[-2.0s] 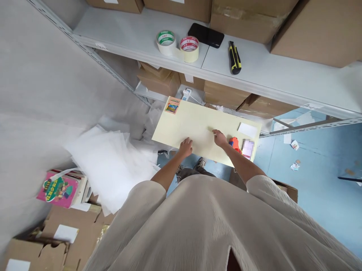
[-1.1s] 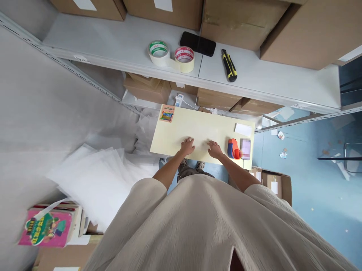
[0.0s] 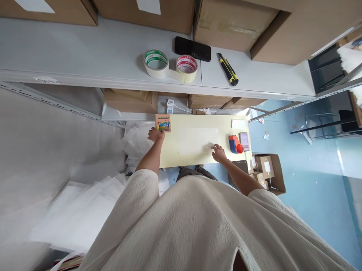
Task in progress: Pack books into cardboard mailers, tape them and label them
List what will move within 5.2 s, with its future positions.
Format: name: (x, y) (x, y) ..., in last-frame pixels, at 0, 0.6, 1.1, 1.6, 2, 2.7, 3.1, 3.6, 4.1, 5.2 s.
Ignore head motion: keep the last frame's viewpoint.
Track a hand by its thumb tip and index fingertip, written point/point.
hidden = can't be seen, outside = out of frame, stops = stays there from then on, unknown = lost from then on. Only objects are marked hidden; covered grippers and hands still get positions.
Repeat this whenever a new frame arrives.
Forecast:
small orange picture book: (163, 123) (188, 131) (200, 139) (201, 138) (202, 139) (201, 139) (201, 139) (201, 137) (191, 136) (196, 136)
translucent white foam sheet: (198, 141) (198, 141) (198, 141) (210, 141) (210, 138) (202, 136) (202, 137) (201, 135) (191, 138) (195, 137)
left hand: (162, 132)/(156, 129) (182, 137)/(182, 136) (198, 145)/(196, 144) (198, 148)/(197, 141) (198, 149)/(198, 141) (195, 150)/(198, 141) (198, 150)/(202, 143) (204, 144)/(201, 140) (187, 141)/(188, 142) (192, 143)/(191, 139)
right hand: (213, 153)/(210, 148) (216, 152)/(213, 146) (217, 151)/(215, 144) (217, 147)/(216, 144) (213, 146)/(212, 140) (203, 148)/(200, 142) (206, 146)/(204, 142) (205, 139)/(205, 141) (198, 142)/(197, 143) (203, 144)/(202, 141)

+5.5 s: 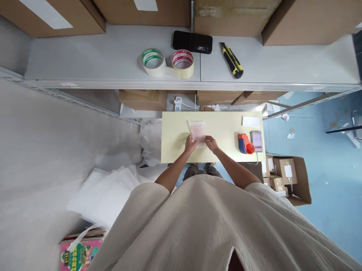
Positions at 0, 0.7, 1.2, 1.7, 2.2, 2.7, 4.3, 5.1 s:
small orange picture book: (198, 132) (174, 123) (176, 127) stops
translucent white foam sheet: (197, 133) (174, 126) (173, 128) (176, 129) stops
left hand: (196, 141)/(193, 134) (172, 133)/(169, 127) (170, 141)/(166, 135) (180, 166)/(175, 159) (171, 205)/(164, 199) (154, 256)/(147, 252) outside outside
right hand: (204, 141)/(203, 137) (178, 134)/(179, 130) (186, 138)/(187, 136) (196, 157)/(195, 154) (181, 185)/(179, 183) (154, 244)/(153, 241) outside outside

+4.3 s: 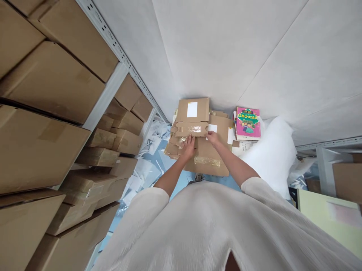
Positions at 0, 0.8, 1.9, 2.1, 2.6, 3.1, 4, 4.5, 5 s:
small cardboard mailer box: (192, 118) (245, 123) outside outside outside outside outside outside outside
left hand: (196, 149)/(196, 137) (237, 134)/(236, 123) unknown
right hand: (204, 134)/(205, 133) (264, 144)/(264, 142) outside outside outside outside outside outside outside

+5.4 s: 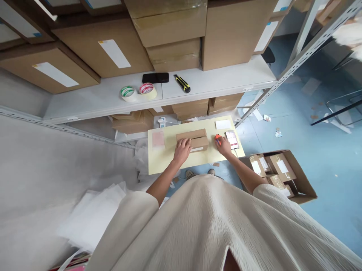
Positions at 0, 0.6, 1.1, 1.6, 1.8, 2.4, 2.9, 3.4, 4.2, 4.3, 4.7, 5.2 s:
blue and orange tape dispenser: (219, 139) (221, 142) (213, 137) (203, 130) (204, 131) (201, 131) (194, 135) (192, 137) stops
left hand: (191, 147)/(192, 140) (191, 147)/(192, 140) (192, 147)/(192, 141) (190, 147)/(193, 140) (187, 144)/(190, 138) (189, 132)/(183, 127) (173, 139)/(164, 137) (173, 145)/(167, 143) (179, 146)/(176, 141) (179, 146)/(178, 142) (186, 149)/(182, 136) (188, 150)/(183, 137)

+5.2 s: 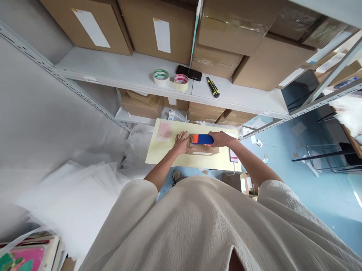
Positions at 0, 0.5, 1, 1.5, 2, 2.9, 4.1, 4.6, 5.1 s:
small cardboard mailer box: (203, 148) (203, 148) (203, 145) (203, 145) (202, 145) (204, 145) (199, 142) (201, 137) (200, 138)
blue and orange tape dispenser: (203, 139) (212, 142) (230, 145) (218, 146) (216, 147) (218, 146) (223, 148) stops
left hand: (195, 150)/(193, 136) (195, 150)/(193, 136) (195, 149)/(192, 135) (194, 150)/(191, 135) (193, 149)/(190, 135) (196, 149)/(191, 132) (189, 142)/(185, 136) (189, 133)/(184, 129) (180, 138)/(179, 137)
right hand: (211, 147)/(210, 141) (225, 150)/(223, 143) (246, 153)/(242, 148) (233, 153)/(229, 146) (224, 152)/(223, 147) (219, 139)/(220, 139) (211, 146)/(211, 145) (214, 140)/(215, 136) (216, 142)/(214, 140)

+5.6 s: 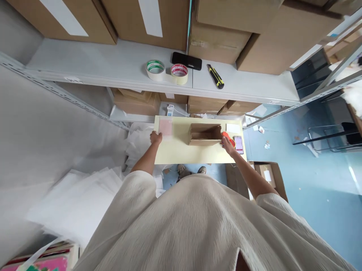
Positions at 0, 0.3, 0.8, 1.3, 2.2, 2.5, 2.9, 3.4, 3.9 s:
small orange picture book: (165, 127) (165, 127) (165, 127) (168, 128) (208, 133) (205, 133) (205, 133) (205, 133) hidden
translucent white foam sheet: (165, 129) (165, 129) (165, 129) (167, 129) (209, 132) (205, 133) (205, 133) (205, 133) hidden
left hand: (161, 133)/(157, 132) (160, 133)/(154, 130) (161, 134)/(158, 131) (166, 133)/(164, 129) (196, 130)/(200, 128) (190, 131)/(190, 124) (190, 137)/(192, 134) (192, 137)/(192, 130) (200, 143)/(203, 134)

